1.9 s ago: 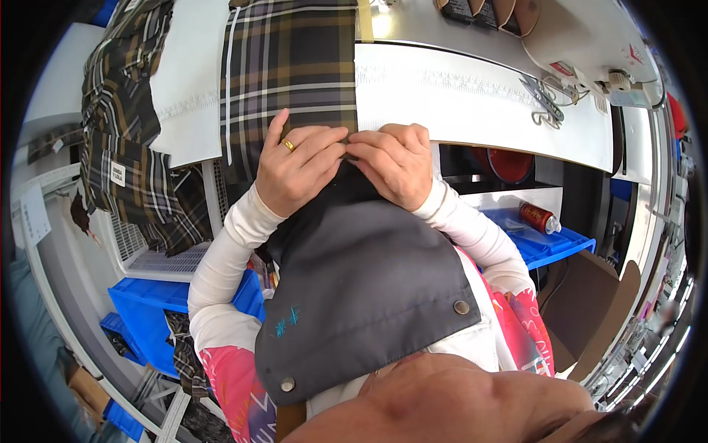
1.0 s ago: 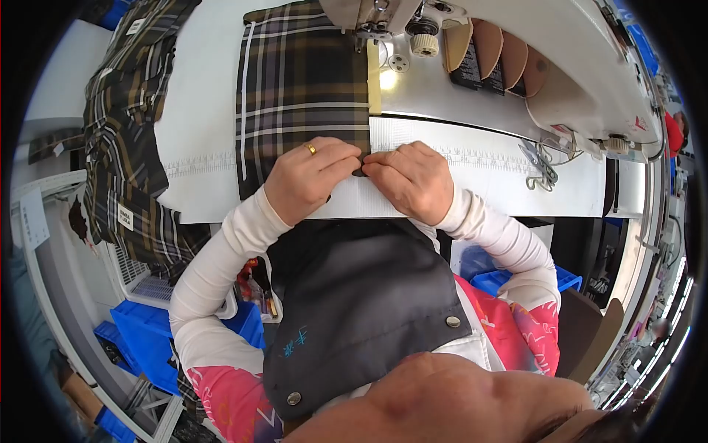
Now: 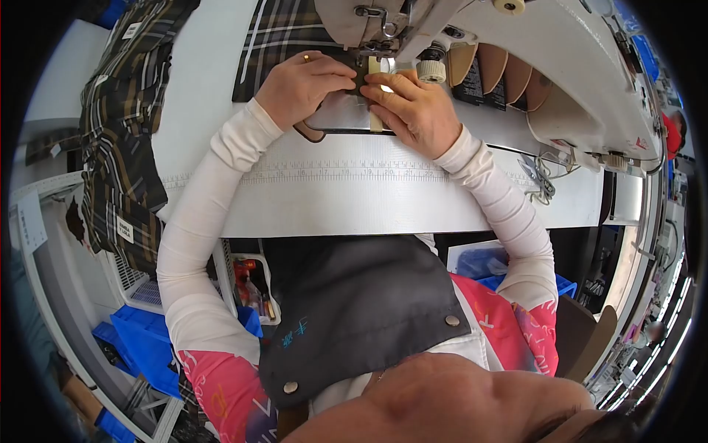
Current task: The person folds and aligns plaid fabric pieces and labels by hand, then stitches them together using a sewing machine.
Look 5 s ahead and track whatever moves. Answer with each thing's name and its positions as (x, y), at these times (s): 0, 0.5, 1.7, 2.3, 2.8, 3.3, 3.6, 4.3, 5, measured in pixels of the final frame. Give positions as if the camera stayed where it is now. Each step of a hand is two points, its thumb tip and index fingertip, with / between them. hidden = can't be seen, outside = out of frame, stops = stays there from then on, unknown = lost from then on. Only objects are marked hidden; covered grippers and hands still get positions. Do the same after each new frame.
dark plaid fabric piece: (290, 31) (286, 10) (260, 107) (268, 104) (260, 102) (252, 105) (252, 106) (258, 118) (260, 120)
left hand: (336, 87)/(350, 81) (329, 57)/(344, 54) (336, 88)/(350, 71) (333, 132)/(346, 100) (332, 137)/(340, 115) (332, 136)/(333, 118) (325, 121)/(326, 109) (338, 142)/(339, 136) (346, 147)/(351, 145)
right hand: (378, 106)/(367, 88) (402, 109)/(398, 94) (373, 109)/(370, 75) (393, 117)/(393, 93) (365, 123)/(345, 105) (345, 139)/(338, 129) (346, 131)/(340, 118) (360, 148)/(362, 152) (377, 139)/(362, 147)

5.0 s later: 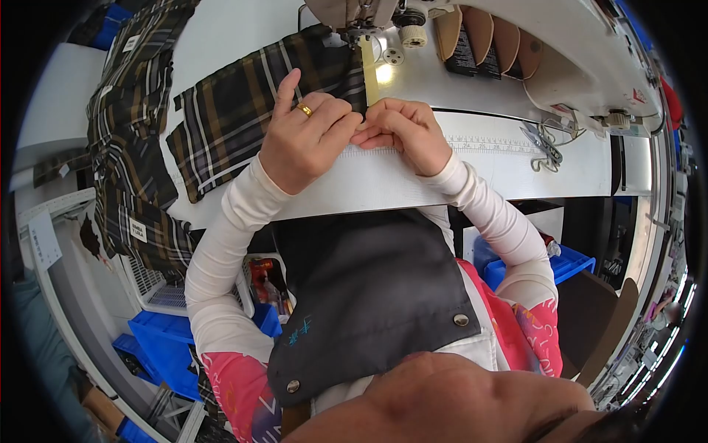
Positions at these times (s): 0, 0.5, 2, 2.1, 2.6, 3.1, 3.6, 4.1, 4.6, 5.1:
dark plaid fabric piece: (260, 105) (261, 108) (257, 62) (258, 60) (253, 53) (245, 45) (256, 127) (265, 153) (278, 166) (278, 150)
left hand: (344, 122)/(348, 119) (347, 104)/(352, 100) (337, 87)/(349, 75) (336, 85)/(346, 72) (334, 63)/(345, 55) (329, 56)/(339, 49) (287, 182)/(284, 141) (307, 158)/(298, 156) (336, 181)/(320, 167) (345, 152)/(326, 134)
right hand: (374, 111)/(361, 122) (375, 105)/(364, 122) (378, 97)/(362, 74) (378, 92)/(362, 71) (374, 81)/(365, 58) (414, 97)/(409, 77) (419, 88)/(413, 73) (423, 141)/(418, 123) (355, 148)/(365, 138) (346, 134)/(350, 121)

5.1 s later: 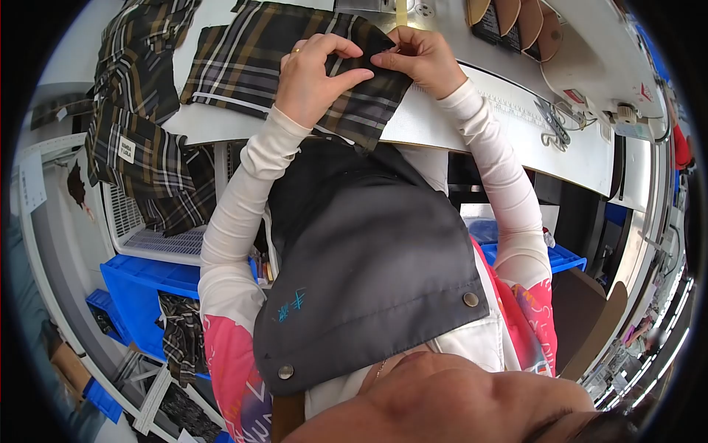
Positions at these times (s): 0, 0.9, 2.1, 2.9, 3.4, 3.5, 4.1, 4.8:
dark plaid fabric piece: (299, 66) (316, 64) (318, 61) (320, 50) (323, 56) (322, 57) (319, 59) (328, 61)
left hand: (369, 77)/(353, 56) (381, 89)/(363, 79) (365, 103)/(354, 90) (359, 89)/(345, 82) (370, 89)/(361, 79) (369, 89)/(359, 78) (374, 85)/(369, 75) (342, 55)/(335, 45)
right hand: (372, 61)/(377, 53) (386, 75)/(384, 62) (379, 91)/(375, 74) (410, 96)/(421, 67) (400, 94)/(392, 79) (400, 93)/(391, 78) (395, 94)/(387, 77) (389, 88)/(409, 85)

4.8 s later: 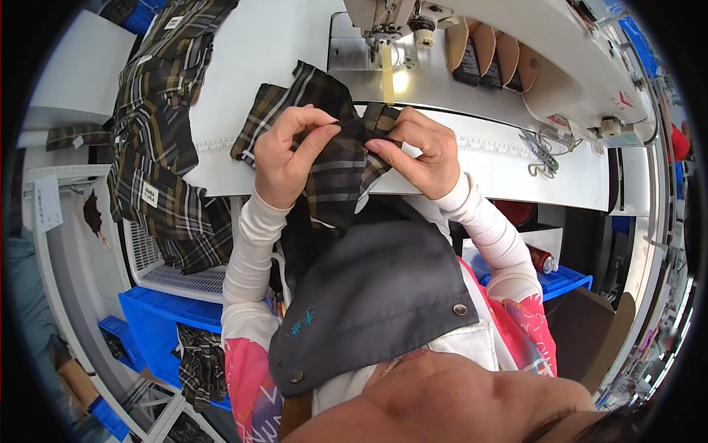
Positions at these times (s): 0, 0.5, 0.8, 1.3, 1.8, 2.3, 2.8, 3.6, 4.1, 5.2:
dark plaid fabric piece: (321, 133) (325, 137) (320, 140) (318, 142) (319, 150) (252, 162) (282, 82) (320, 56) (322, 51) (318, 25)
left hand: (332, 128)/(325, 118) (335, 139)/(333, 125) (330, 141)/(328, 125) (336, 153)/(339, 131) (334, 147)/(333, 142) (224, 163)/(228, 150) (328, 78)/(329, 71) (368, 57)/(363, 33) (369, 55)/(368, 30) (349, 88)/(364, 59)
right hand: (373, 153)/(390, 147) (381, 141)/(392, 131) (381, 148)/(391, 140) (386, 148)/(390, 143) (393, 148)/(390, 144) (284, 180)/(266, 169) (350, 126)/(338, 112) (384, 95)/(380, 88) (381, 97)/(383, 91) (380, 91)/(382, 83)

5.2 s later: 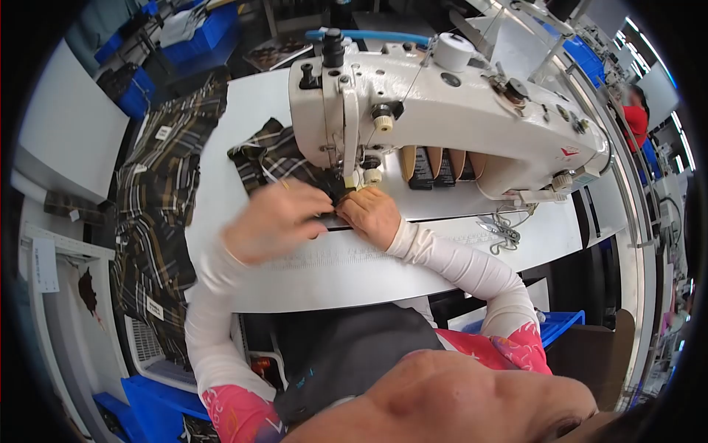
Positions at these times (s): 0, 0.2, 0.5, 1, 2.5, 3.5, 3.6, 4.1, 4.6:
dark plaid fabric piece: (285, 166) (281, 168) (277, 168) (277, 166) (283, 195) (281, 196) (281, 194) (273, 177) (270, 157)
left hand: (316, 229)/(325, 202) (333, 214)/(335, 197) (331, 202)/(329, 197) (334, 201)/(335, 193) (321, 227)/(330, 218) (325, 229)/(334, 220) (324, 229)/(334, 220) (324, 206)/(330, 198) (317, 189)/(329, 183)
right hand: (345, 216)/(346, 210) (344, 211)/(347, 206) (343, 209)/(346, 205) (345, 208)/(345, 203) (363, 204)/(358, 196) (368, 218)/(348, 212) (367, 217)/(349, 212) (361, 201)/(346, 193) (369, 201)/(364, 191)

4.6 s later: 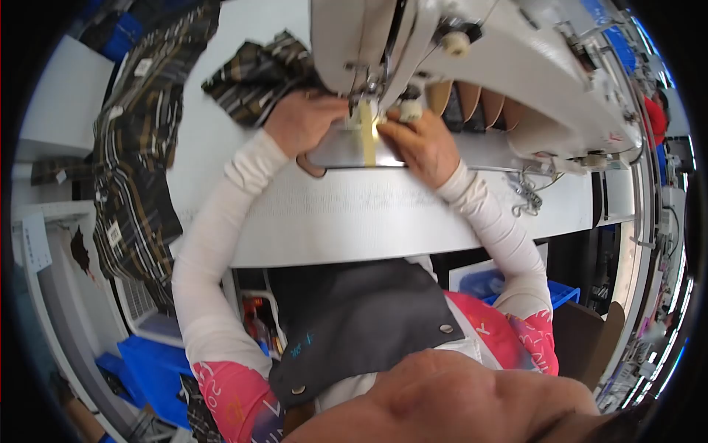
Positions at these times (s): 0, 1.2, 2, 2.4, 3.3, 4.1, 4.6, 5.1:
dark plaid fabric piece: (269, 80) (190, 180) (289, 200) (289, 189) (276, 198) (245, 237) (288, 227) (309, 242)
left hand: (327, 118)/(342, 112) (109, 185)/(105, 195) (348, 227)/(343, 210) (357, 215)/(343, 205) (335, 240)/(318, 228) (286, 223)/(280, 213) (334, 224)/(330, 218) (340, 233)/(339, 215)
right hand: (392, 137)/(386, 125) (323, 212)/(302, 190) (374, 191)/(368, 186) (362, 208)/(366, 200) (384, 218)/(381, 201) (351, 229)/(355, 214) (351, 239)/(356, 226) (366, 237)/(374, 225)

